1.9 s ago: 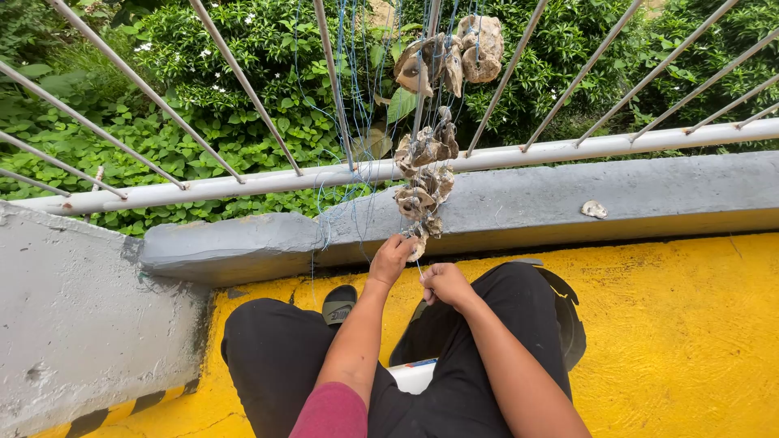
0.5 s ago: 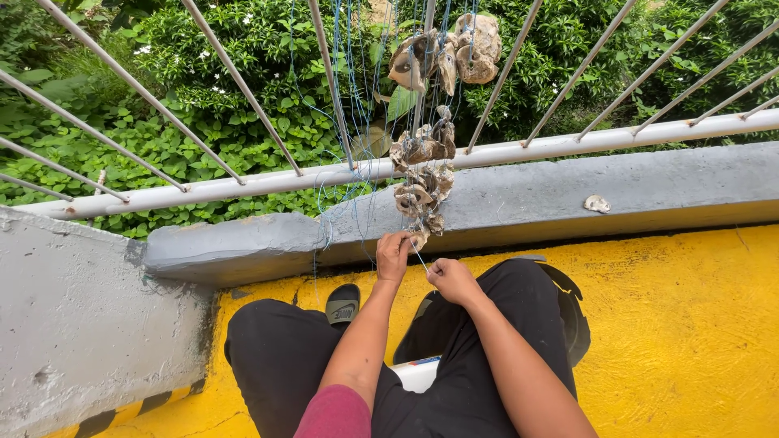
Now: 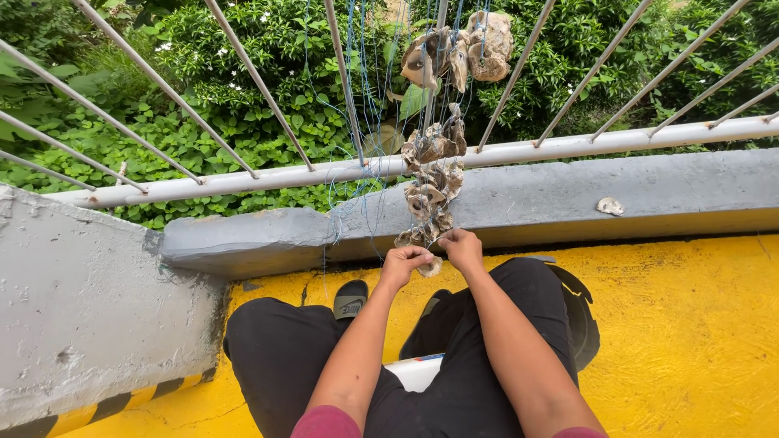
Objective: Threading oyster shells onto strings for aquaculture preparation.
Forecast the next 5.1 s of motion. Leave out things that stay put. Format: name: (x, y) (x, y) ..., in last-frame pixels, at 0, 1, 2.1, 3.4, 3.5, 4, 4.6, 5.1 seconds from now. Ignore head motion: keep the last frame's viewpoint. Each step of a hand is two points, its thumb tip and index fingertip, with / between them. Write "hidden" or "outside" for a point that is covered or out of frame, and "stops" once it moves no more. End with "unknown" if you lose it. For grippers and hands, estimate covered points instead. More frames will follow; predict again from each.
thin blue string: (432, 243) (426, 245) (426, 242) (429, 242) (429, 243) (431, 243) (426, 261) (425, 261)
left hand: (430, 256)/(430, 254) (425, 250)/(423, 252) (426, 250)/(421, 249) (425, 245)/(422, 245) (425, 246)/(422, 244) (426, 254)/(429, 247) (429, 246)/(427, 242) (428, 241)/(427, 237)
right hand: (440, 240)/(444, 237) (428, 246)/(418, 239) (429, 236)/(430, 231) (440, 267)/(435, 255) (437, 267)/(431, 255) (441, 270)/(429, 258) (428, 283)/(422, 280) (426, 281)/(422, 277)

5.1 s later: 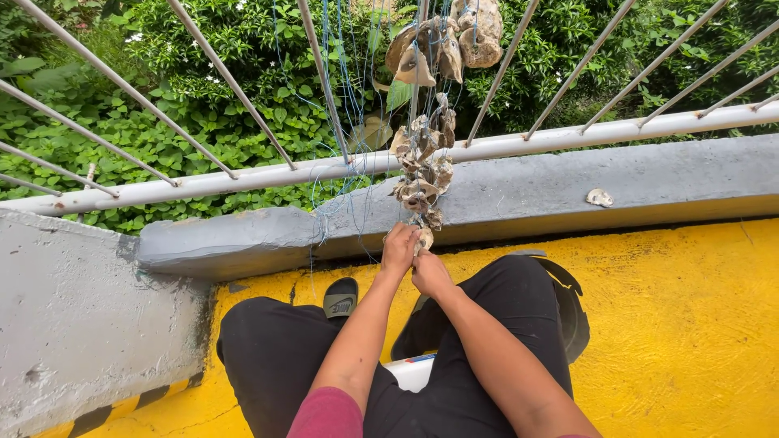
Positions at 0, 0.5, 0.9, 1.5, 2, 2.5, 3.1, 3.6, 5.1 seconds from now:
thin blue string: (415, 252) (415, 251) (415, 250) (415, 253) (416, 255) (412, 257) (423, 246) (423, 228) (415, 228)
right hand: (417, 271)/(413, 267) (419, 277)/(411, 273) (418, 274)/(412, 270) (422, 271)/(414, 260) (424, 277)/(421, 264) (419, 275)/(412, 271) (432, 256)/(431, 254) (427, 226)/(430, 222) (419, 227)/(422, 227)

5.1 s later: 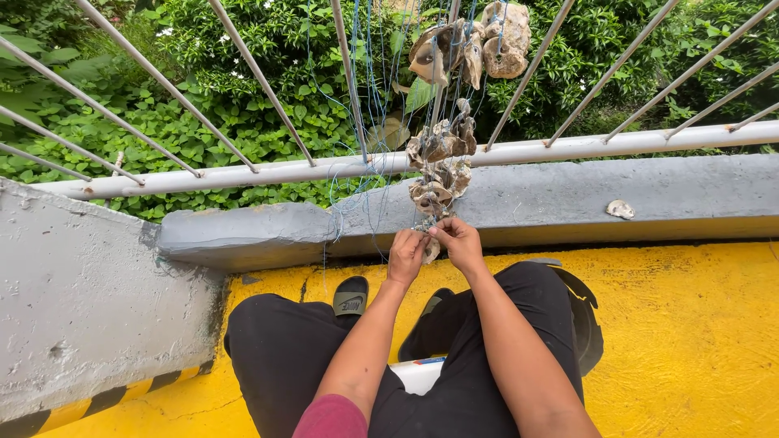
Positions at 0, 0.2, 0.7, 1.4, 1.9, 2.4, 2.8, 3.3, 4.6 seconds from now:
thin blue string: (428, 230) (429, 228) (433, 232) (435, 237) (434, 235) (434, 243) (430, 241) (430, 244) (425, 245)
left hand: (427, 239)/(425, 237) (428, 240)/(426, 240) (430, 245)/(431, 238) (429, 239)/(429, 234) (430, 244)/(431, 230) (434, 232)/(435, 227) (433, 230)/(433, 232) (431, 235)/(429, 227) (427, 225)/(423, 221)
right hand: (432, 229)/(435, 229) (434, 227)/(436, 227) (435, 235)/(433, 226) (438, 246)/(439, 239) (439, 246)/(435, 243) (435, 252)/(431, 248) (434, 264)/(429, 259) (436, 253)/(432, 249) (426, 257)/(428, 249)

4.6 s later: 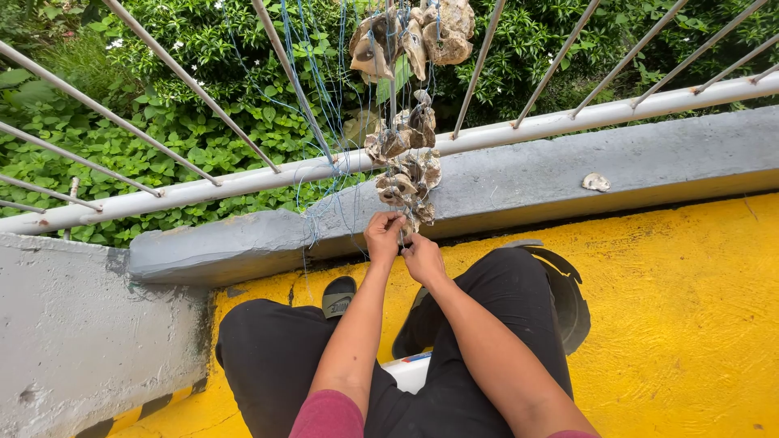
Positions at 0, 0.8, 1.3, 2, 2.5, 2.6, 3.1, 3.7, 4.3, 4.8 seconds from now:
thin blue string: (403, 238) (406, 238) (412, 243) (422, 233) (425, 232) (425, 233) (427, 238) hidden hidden hidden
left hand: (403, 218)/(399, 215) (406, 221)/(400, 218) (401, 220)/(396, 221) (410, 213)/(402, 216) (411, 211)/(403, 215) (411, 213)/(403, 217) (413, 218)/(405, 221) (387, 259)/(361, 259) (393, 290)/(376, 283) (403, 312)/(390, 303)
right hand: (405, 251)/(406, 242) (408, 253)/(410, 243) (496, 203)/(507, 195) (504, 308)/(525, 288) (518, 301)/(526, 292) (517, 298)/(531, 292) (534, 295)/(543, 300) (540, 297)/(540, 294) (529, 295)/(525, 303) (505, 315)/(515, 305)

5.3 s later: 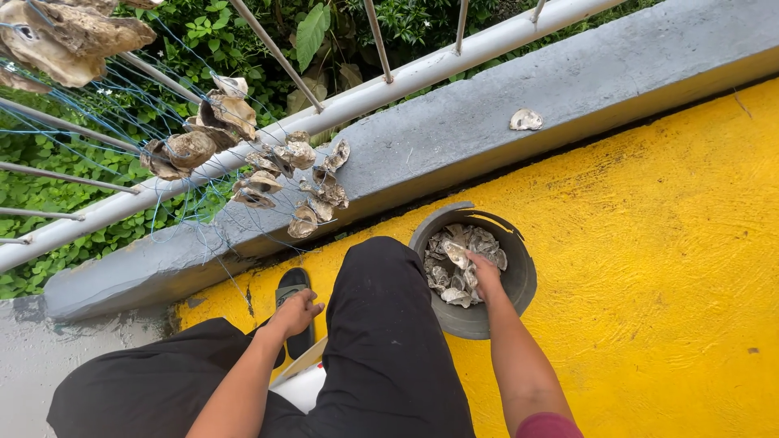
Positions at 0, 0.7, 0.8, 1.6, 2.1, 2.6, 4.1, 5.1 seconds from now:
right hand: (467, 252)/(464, 252) (469, 252)/(467, 255) (468, 260)/(471, 264) (433, 259)/(439, 249) (474, 243)/(474, 234) (437, 248)/(447, 246) (475, 264)/(490, 269) (501, 261)/(504, 260)

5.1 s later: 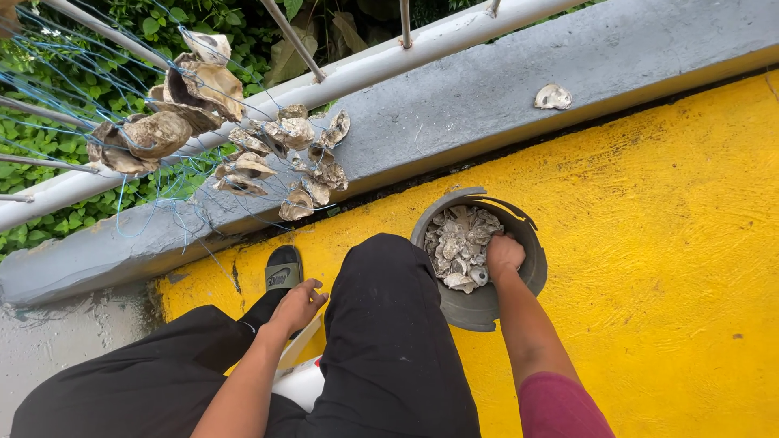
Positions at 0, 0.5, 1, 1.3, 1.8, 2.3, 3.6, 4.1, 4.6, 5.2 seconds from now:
ragged white oyster shell: hidden hidden hidden hidden hidden hidden hidden (477, 242) (507, 241) (500, 252)
right hand: (500, 240)/(502, 238) (485, 230)/(480, 220) (503, 229)/(495, 222) (487, 241)/(498, 239) (484, 245)/(491, 247) (475, 245)/(491, 250) (488, 243)/(501, 234) (483, 232)/(478, 237) (521, 224)/(514, 225) (454, 252)/(472, 251)

